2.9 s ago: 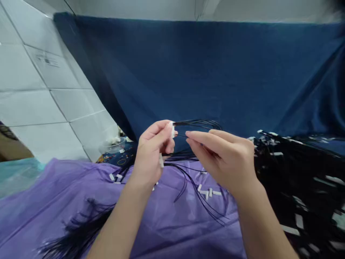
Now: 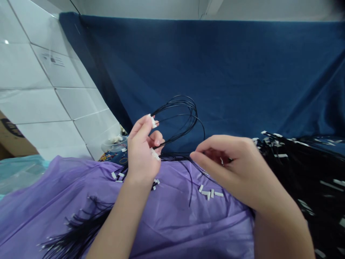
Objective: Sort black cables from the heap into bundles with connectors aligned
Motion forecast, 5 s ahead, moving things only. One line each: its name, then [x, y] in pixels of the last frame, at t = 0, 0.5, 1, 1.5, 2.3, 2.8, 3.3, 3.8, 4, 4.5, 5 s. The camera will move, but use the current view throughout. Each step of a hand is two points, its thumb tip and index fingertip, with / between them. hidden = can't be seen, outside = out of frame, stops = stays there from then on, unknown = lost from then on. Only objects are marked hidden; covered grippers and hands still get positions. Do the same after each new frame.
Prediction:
black cable bundle with white connectors: [181, 126] [184, 129] [190, 129] [185, 129] [186, 128] [190, 129] [192, 132] [193, 132] [194, 132] [195, 136] [191, 127]
left hand: [152, 114]/[153, 119] [153, 112]/[158, 119] [166, 118]/[164, 122] [160, 117]/[160, 120] [161, 117]/[162, 122] [166, 119]/[166, 121] [170, 121]/[172, 121] [173, 122]/[174, 121] [176, 123]/[176, 121] [180, 128]/[177, 125] [180, 124]/[181, 128]
right hand: [196, 155]/[198, 161] [185, 156]/[180, 163] [186, 153]/[184, 161] [193, 153]/[192, 157] [297, 106]/[279, 113] [207, 142]/[208, 140] [198, 148]/[198, 149] [199, 147]/[199, 148] [201, 144]/[202, 150] [202, 139]/[214, 153] [196, 141]/[190, 138]

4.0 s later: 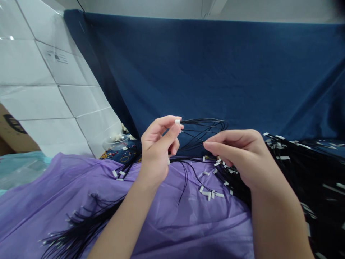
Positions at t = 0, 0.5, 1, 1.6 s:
left hand: [181, 123]/[180, 121] [185, 128]/[182, 124] [185, 124]/[185, 127] [189, 127]/[188, 129]
right hand: [205, 144]/[207, 151] [206, 140]/[219, 154] [200, 141]/[194, 138] [198, 141]/[194, 142]

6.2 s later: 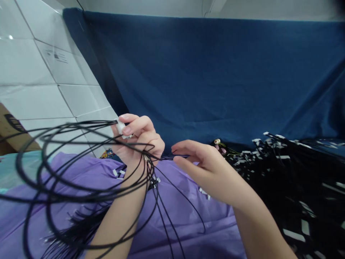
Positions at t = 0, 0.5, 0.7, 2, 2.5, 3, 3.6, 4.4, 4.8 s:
black cable bundle with white connectors: [94, 176] [113, 136] [112, 136] [185, 125] [196, 128] [197, 130] [196, 130] [192, 128] [194, 128]
right hand: [177, 159]/[171, 152] [236, 123]/[237, 118] [254, 132]/[263, 140] [251, 119]/[245, 137] [206, 136]/[207, 147] [205, 138]/[207, 148] [203, 142]/[204, 146] [195, 142]/[194, 141] [197, 142]/[194, 145]

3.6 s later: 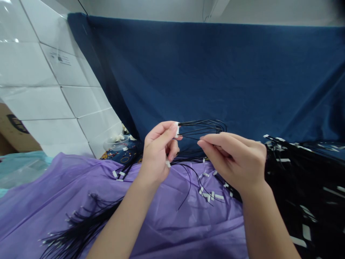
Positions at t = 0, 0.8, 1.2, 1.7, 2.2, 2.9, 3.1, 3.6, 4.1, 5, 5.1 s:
black cable bundle with white connectors: [196, 132] [192, 130] [194, 130] [193, 131] [192, 130] [182, 131] [182, 131] [179, 130] [181, 128] [186, 130] [187, 130]
left hand: [178, 124]/[178, 128] [182, 128]/[182, 131] [183, 128]/[184, 131] [184, 128]/[184, 133] [174, 122]/[173, 127] [157, 114]/[157, 120] [158, 115]/[158, 120] [152, 117]/[153, 121] [154, 120]/[155, 121] [158, 117]/[161, 122] [158, 117]/[161, 121]
right hand: [202, 144]/[204, 148] [195, 144]/[193, 144] [196, 144]/[194, 148] [197, 143]/[193, 147] [204, 138]/[200, 133] [188, 159]/[184, 161] [188, 158]/[185, 162] [186, 159]/[176, 158] [190, 153]/[182, 150] [214, 125]/[205, 127] [223, 119]/[214, 122]

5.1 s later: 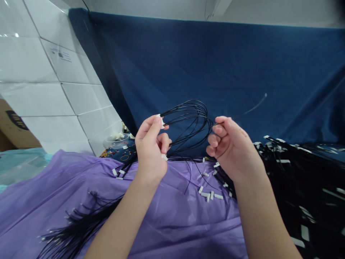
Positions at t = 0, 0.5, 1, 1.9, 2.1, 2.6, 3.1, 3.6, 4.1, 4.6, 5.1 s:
black cable bundle with white connectors: [189, 129] [191, 131] [192, 129] [193, 129] [194, 130] [193, 129] [192, 130] [191, 129] [178, 120] [167, 118] [143, 111]
left hand: [160, 115]/[162, 120] [164, 117]/[165, 121] [166, 118]/[167, 122] [166, 118]/[167, 119] [170, 119]/[171, 119] [176, 122]/[176, 122] [183, 125]/[184, 129] [182, 125]/[183, 128] [141, 108]/[146, 114] [129, 109]/[138, 117] [115, 111]/[123, 112]
right hand: [226, 119]/[217, 122] [271, 109]/[260, 111] [200, 140]/[203, 144] [203, 138]/[207, 144] [203, 137]/[208, 145] [197, 141]/[196, 134] [195, 141]/[193, 141] [193, 141]/[191, 142] [212, 133]/[211, 132] [179, 166]/[180, 168] [164, 184]/[166, 140]

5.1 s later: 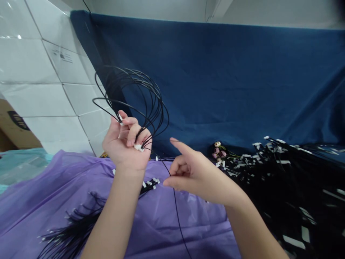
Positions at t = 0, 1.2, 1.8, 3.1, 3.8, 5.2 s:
black cable bundle with white connectors: [143, 112] [187, 128] [193, 130] [194, 131] [192, 130] [193, 128]
left hand: [115, 112]/[123, 113] [160, 117]/[160, 121] [170, 120]/[170, 124] [173, 121]/[173, 121] [174, 121]/[174, 123] [181, 124]/[181, 129]
right hand: [164, 185]/[167, 141] [215, 142]/[218, 140] [200, 143]/[199, 146] [197, 141]/[201, 149] [196, 138]/[194, 139] [196, 141]/[192, 141]

